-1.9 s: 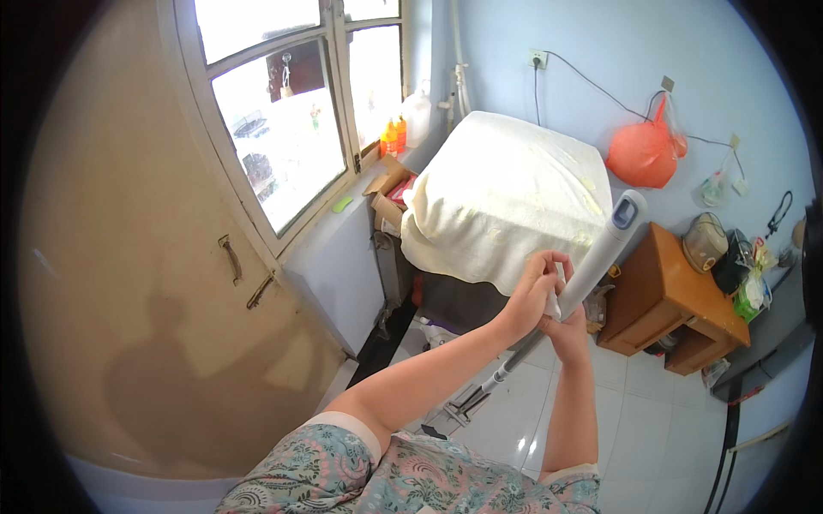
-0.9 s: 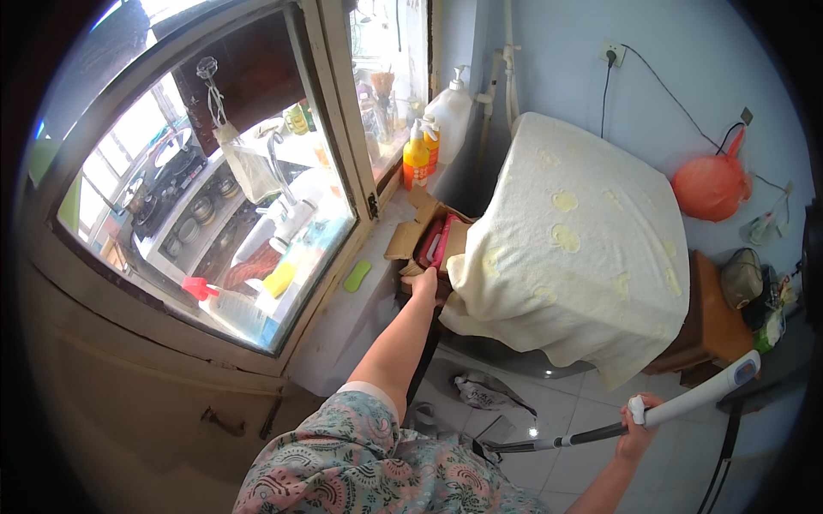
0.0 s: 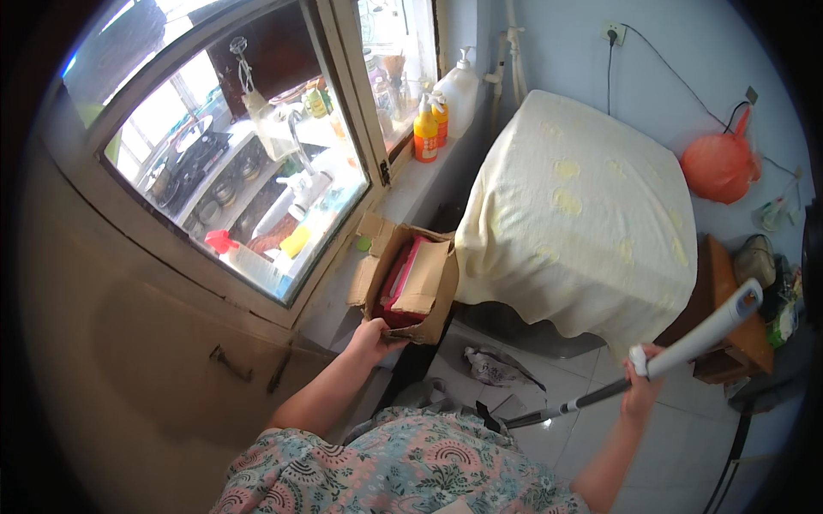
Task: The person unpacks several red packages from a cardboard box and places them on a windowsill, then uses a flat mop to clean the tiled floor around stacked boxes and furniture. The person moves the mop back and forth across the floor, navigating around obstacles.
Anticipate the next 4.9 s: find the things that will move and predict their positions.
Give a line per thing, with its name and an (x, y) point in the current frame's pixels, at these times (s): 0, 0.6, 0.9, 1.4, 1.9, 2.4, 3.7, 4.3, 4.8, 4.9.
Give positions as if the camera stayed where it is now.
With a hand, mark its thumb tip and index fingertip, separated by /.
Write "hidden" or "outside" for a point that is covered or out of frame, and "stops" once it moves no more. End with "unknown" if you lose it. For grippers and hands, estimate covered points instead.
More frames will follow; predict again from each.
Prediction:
flat mop with white handle: (598, 394) (569, 370) (576, 377) (584, 382) (602, 395) (597, 387) (664, 348) (650, 294) (631, 288) (627, 283)
torn cardboard box: (409, 280) (395, 268) (416, 225) (359, 288) (343, 297) (439, 276) (583, 166) (589, 157) stops
pink wipes pack: (404, 272) (377, 256) (401, 219) (339, 283) (330, 291) (427, 263) (583, 151) stops
crumpled white tissue: (638, 359) (592, 322) (602, 333) (614, 332) (640, 347) (626, 340) (700, 323) (678, 280) (653, 241) (651, 230)
left hand: (388, 327)/(393, 312) (370, 326)/(387, 320) (397, 289)/(410, 275) (308, 335)/(318, 327) (292, 328)/(303, 323) (348, 306)/(365, 297) (540, 144)/(536, 136) (573, 229)/(591, 218) (591, 223)/(600, 210) (592, 213)/(598, 206)
right hand: (633, 359)/(645, 350) (584, 327)/(595, 308) (593, 337)/(606, 319) (604, 336)/(617, 320) (632, 349)/(643, 334) (619, 346)/(633, 327) (693, 315)/(701, 313) (663, 253)/(700, 255) (631, 243)/(665, 225) (628, 227)/(666, 206)

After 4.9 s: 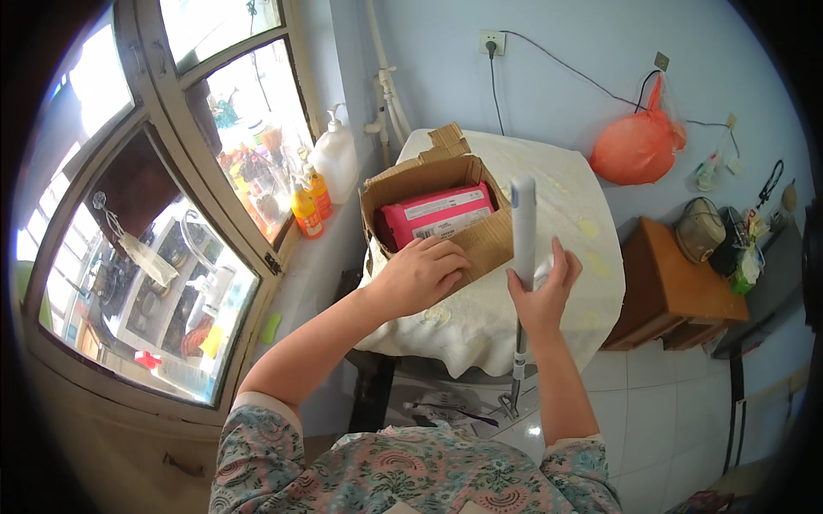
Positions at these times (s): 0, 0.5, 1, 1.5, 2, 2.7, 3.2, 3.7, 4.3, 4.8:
flat mop with white handle: (522, 337) (501, 314) (494, 319) (494, 321) (489, 317) stops
pink wipes pack: (438, 216) (451, 220) (460, 234) (323, 156) (297, 255) (312, 266) (316, 267) (290, 252) (293, 265) (292, 271)
red wipes pack: hidden hidden hidden (268, 128) (272, 241) (276, 256) (275, 308) stops
crumpled white tissue: (543, 271) hidden hidden hidden hidden hidden hidden hidden (506, 277) (495, 277)
left hand: (458, 279)/(466, 268) (446, 210)/(449, 196) (466, 255)/(442, 216) (307, 174)/(285, 165) (295, 265)/(270, 247) (301, 271)/(303, 253) (318, 304)/(304, 264) (297, 278)/(281, 250) (313, 293)/(308, 265) (427, 250)/(421, 234)
right hand: (517, 273)/(556, 240) (490, 273)/(489, 233) (481, 275)/(488, 253) (487, 270)/(491, 251) (486, 271)/(495, 255) (489, 271)/(495, 251) (490, 273)/(496, 254) (492, 273)/(498, 254) (486, 274)/(494, 255) (475, 273)/(482, 253)

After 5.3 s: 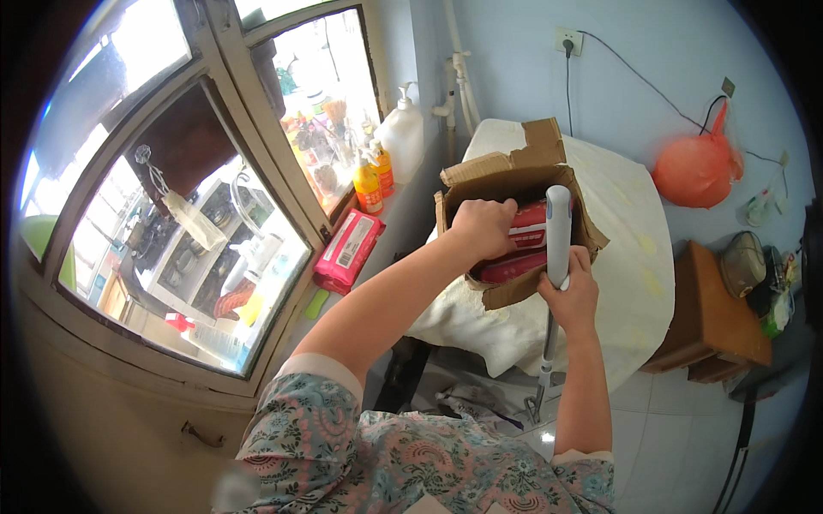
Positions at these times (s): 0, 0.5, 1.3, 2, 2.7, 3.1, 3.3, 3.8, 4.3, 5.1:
red wipes pack: (521, 225) (373, 131) (304, 280) (291, 335) (291, 342) (300, 344) (288, 332) (299, 342) (283, 327) (300, 344)
red wipes pack: (527, 239) (385, 165) (294, 292) (287, 347) (287, 355) (299, 366) (290, 364) stops
crumpled white tissue: (564, 283) (574, 287) (577, 286) stops
left hand: (513, 248)/(500, 218) (372, 155)/(343, 138) (302, 295)/(286, 279) (292, 350)/(273, 341) (289, 357)/(271, 342) (299, 357)/(285, 348) (286, 347)/(271, 334) (318, 362)/(299, 337) (277, 345)/(271, 331) (319, 375)/(296, 345)
right hand: (545, 276)/(558, 260) (557, 280)/(567, 260) (559, 277)/(569, 259) stops

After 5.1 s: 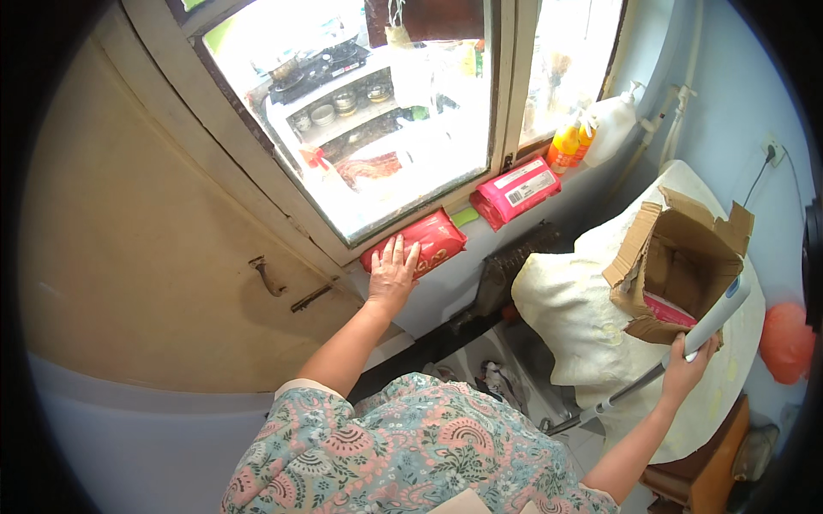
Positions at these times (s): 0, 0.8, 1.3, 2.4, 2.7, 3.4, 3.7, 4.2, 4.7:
flat mop with white handle: (648, 377) (646, 386) (645, 387) (643, 383) (643, 381) (640, 387) (629, 401) (634, 487) outside
torn cardboard box: (682, 267) (678, 279) (678, 276) (676, 274) (677, 275) (672, 283) (668, 281) (667, 231) (702, 255)
pink wipes pack: (670, 311) (670, 311) (661, 321) (427, 191) (419, 229) stops
crumpled white tissue: (691, 356) (686, 366) (679, 365) (685, 366) (687, 366) (678, 372) (661, 384) outside outside
left hand: (416, 283)/(415, 244) (542, 285)/(559, 255) (641, 317)/(664, 303) (408, 225)/(409, 194) (415, 263)/(412, 227) (562, 289)/(552, 235) (611, 285)/(610, 258) (602, 240)/(611, 246) (682, 233)/(666, 231)
right hand: (683, 337)/(697, 328) (675, 344)/(687, 340) (671, 342)/(683, 338) (677, 341)/(687, 337) (679, 345)/(688, 341) (667, 351)/(679, 347) (652, 363)/(666, 355) (669, 488)/(676, 488) outside

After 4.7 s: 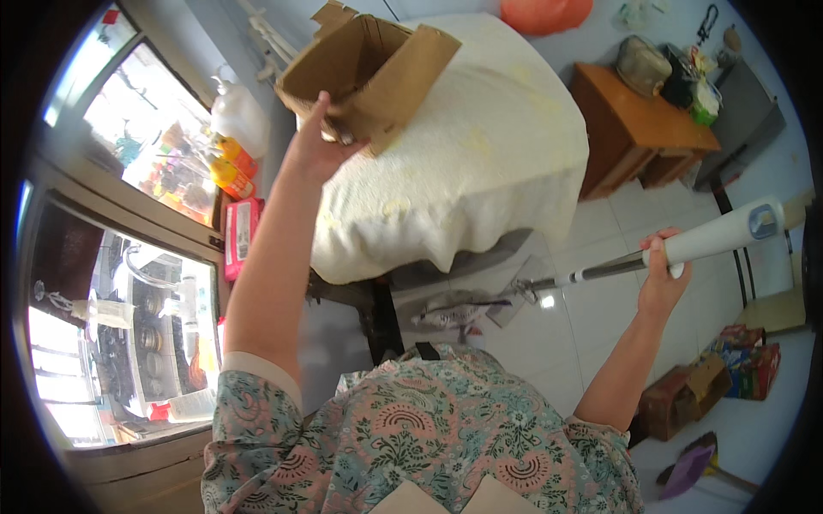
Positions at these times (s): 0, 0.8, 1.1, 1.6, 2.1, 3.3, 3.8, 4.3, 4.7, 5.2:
flat mop with white handle: (611, 267) (600, 279) (603, 257) (591, 257) (587, 260) (521, 226) (529, 240) (539, 259) (552, 264) (541, 255)
white and purple detergent pouch: (457, 312) (457, 312) (457, 312) (456, 305) (454, 308) (313, 390) (173, 285) (250, 200) (252, 196) (288, 334)
crumpled white tissue: (676, 270) (668, 281) (667, 251) (656, 259) (641, 267) hidden hidden hidden hidden hidden
left hand: (325, 98)/(330, 109) (405, 308)/(410, 308) (415, 320)/(416, 316) (447, 311)/(448, 316) (442, 313)/(445, 314) (260, 386)/(280, 394) (100, 185)/(113, 203) (218, 137)/(223, 145) (223, 135)/(225, 148) (259, 133)/(246, 97)
right hand: (654, 240)/(658, 236) (658, 249)/(659, 250) (654, 226)/(654, 228) (647, 233)/(648, 246) (633, 244)/(636, 258) (502, 239)/(514, 240) (505, 250)/(519, 250) (515, 262)/(527, 261) (524, 266)/(537, 267) (514, 257)/(526, 261)

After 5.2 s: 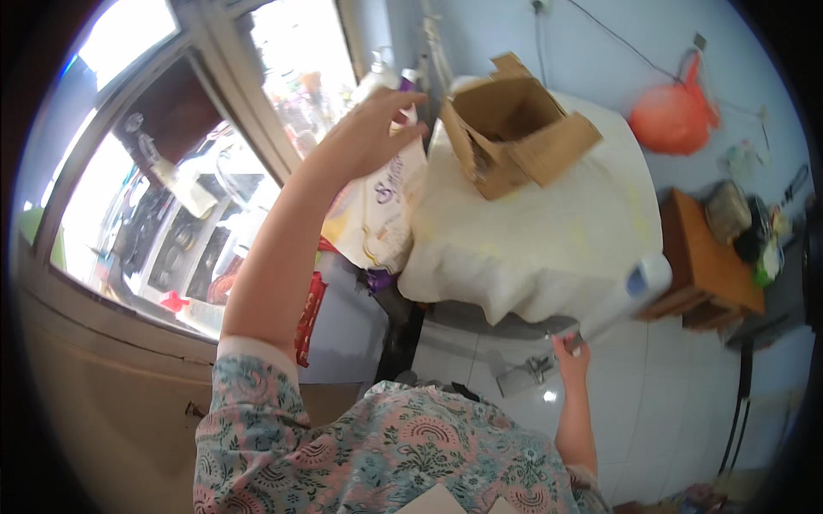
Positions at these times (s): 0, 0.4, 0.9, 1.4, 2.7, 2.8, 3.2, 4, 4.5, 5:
flat mop with white handle: (575, 342) (532, 353) (492, 433) (359, 480) (360, 476) (352, 479) (360, 435) (377, 404) (352, 466) (337, 450)
left hand: (420, 139)/(417, 101) (518, 356)/(546, 280) outside unknown
right hand: (552, 334)/(560, 342) (524, 359)/(532, 349) (503, 392)/(495, 394) (379, 423)/(382, 424) (386, 423)/(387, 424) (374, 425)/(375, 426) (377, 381)/(376, 383) (389, 367)/(389, 368) (390, 411)/(391, 412) (360, 403)/(362, 405)

